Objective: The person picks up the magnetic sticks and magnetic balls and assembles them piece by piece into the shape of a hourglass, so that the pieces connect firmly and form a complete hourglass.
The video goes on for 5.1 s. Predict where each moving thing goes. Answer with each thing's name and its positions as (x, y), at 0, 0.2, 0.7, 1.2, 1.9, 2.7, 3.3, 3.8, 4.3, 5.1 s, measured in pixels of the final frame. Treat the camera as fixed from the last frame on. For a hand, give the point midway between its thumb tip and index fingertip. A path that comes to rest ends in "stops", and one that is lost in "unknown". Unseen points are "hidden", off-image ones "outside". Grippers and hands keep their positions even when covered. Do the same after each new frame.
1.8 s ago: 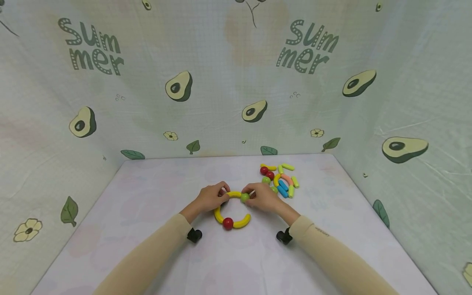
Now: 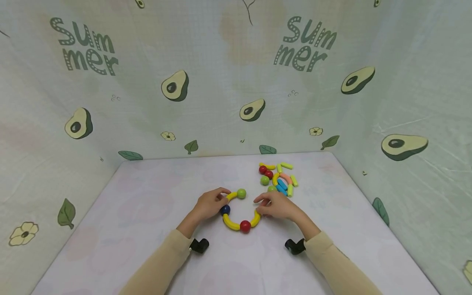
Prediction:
left hand: (229, 199) (229, 199) (229, 199) (229, 200) (229, 201) (231, 200) (231, 211) stops
right hand: (257, 210) (256, 210) (253, 210) (250, 210) (253, 201) (251, 200) (251, 202) (252, 201) (256, 196) (287, 187)

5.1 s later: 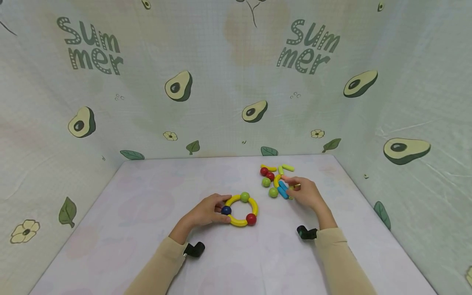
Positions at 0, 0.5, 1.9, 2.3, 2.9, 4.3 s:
light green magnetic stick: (291, 193) (292, 192) (291, 195) (291, 195) (282, 193) (244, 187)
right hand: (289, 188) (292, 191) (295, 197) (294, 198) (284, 194) (245, 187)

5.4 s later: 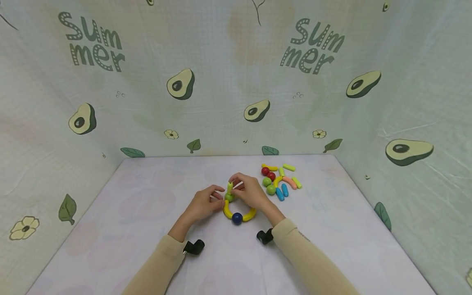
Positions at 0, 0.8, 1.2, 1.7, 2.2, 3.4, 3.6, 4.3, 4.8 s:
blue magnetic stick: (285, 190) (285, 190) (285, 190) (285, 190) (284, 189) (272, 186) (266, 185) (255, 186) (252, 189)
left hand: (225, 198) (228, 190) stops
right hand: (230, 189) (230, 190) (251, 190) (286, 185) (285, 188) (273, 186) (267, 185) (255, 187) (252, 191)

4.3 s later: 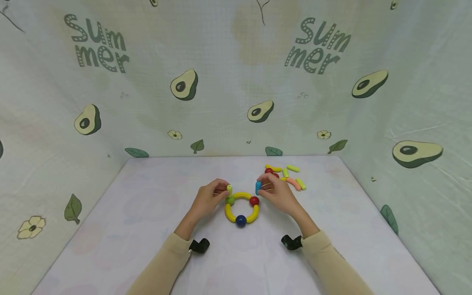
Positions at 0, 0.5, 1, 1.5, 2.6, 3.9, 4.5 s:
right hand: (259, 189) (256, 192) (256, 193) (257, 193) (287, 177) (286, 197) (287, 199)

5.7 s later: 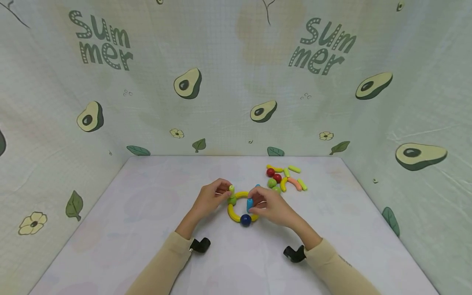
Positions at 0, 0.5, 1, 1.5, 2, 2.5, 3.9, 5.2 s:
green magnetic ball: (277, 189) (277, 189) (277, 189) (277, 189) (277, 189) (277, 189) (268, 183) (250, 183)
right hand: (250, 208) (248, 212) (247, 214) (249, 211) (271, 193) (274, 195) (268, 185) (252, 187)

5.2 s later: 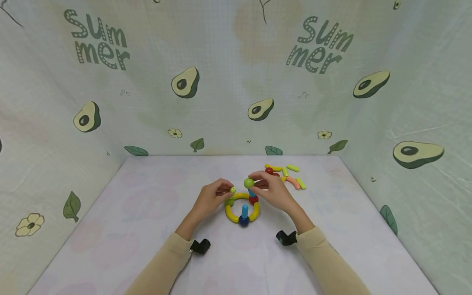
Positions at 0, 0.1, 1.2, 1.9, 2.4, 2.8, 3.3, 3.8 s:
left hand: (233, 193) (234, 193) (238, 195) (238, 196) (243, 197) stops

